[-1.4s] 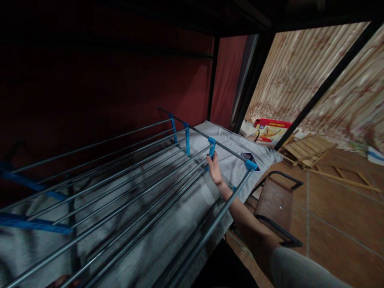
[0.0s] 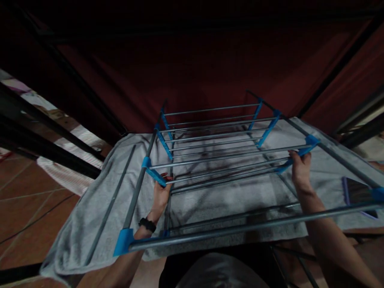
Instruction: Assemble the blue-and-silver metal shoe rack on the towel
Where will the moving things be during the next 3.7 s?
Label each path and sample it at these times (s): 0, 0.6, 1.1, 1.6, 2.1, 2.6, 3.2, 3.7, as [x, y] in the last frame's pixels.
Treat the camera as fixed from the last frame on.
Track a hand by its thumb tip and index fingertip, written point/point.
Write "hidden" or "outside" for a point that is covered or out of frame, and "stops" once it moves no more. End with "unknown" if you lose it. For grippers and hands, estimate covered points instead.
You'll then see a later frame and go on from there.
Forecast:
right hand: [293, 152]/[297, 154] [300, 154]/[294, 152] [291, 155]/[287, 158] [260, 165]/[257, 167] [171, 185]/[168, 183] [170, 183]/[166, 182] [162, 180]/[165, 180] [161, 180]/[164, 179]

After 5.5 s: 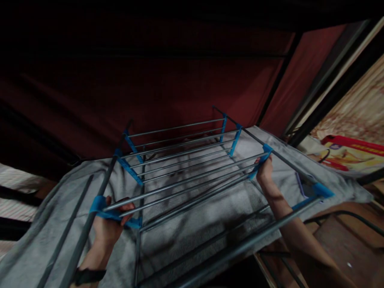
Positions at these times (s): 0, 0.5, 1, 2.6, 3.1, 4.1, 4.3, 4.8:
blue-and-silver metal shoe rack: [192, 180] [192, 178] [192, 177] [200, 178] stops
left hand: [113, 196]/[129, 207] [112, 196]/[124, 205] [134, 221]/[136, 218] unknown
right hand: [270, 156]/[262, 158] [271, 156]/[261, 159] [217, 198]/[210, 195] [184, 206]/[179, 207] [182, 207]/[180, 207] [183, 207]/[180, 207] [182, 207]/[181, 207] [163, 215]/[157, 212]

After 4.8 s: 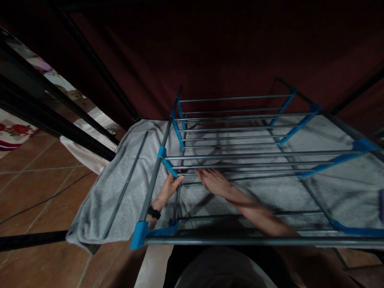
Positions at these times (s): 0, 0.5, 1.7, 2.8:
right hand: [201, 177]/[195, 174] [183, 177]/[178, 176] [182, 179]/[177, 174] [196, 183]/[190, 179]

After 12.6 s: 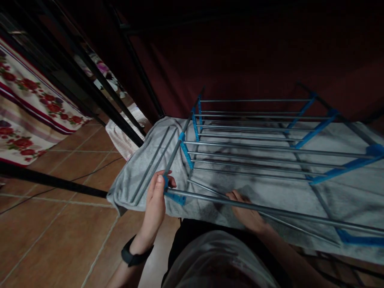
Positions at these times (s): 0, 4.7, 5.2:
blue-and-silver metal shoe rack: [255, 158] [241, 152] [245, 153]
silver metal rod: [261, 212] [247, 206] [276, 213]
left hand: [160, 177]/[172, 174] [216, 204]/[211, 202] [215, 207]/[213, 202]

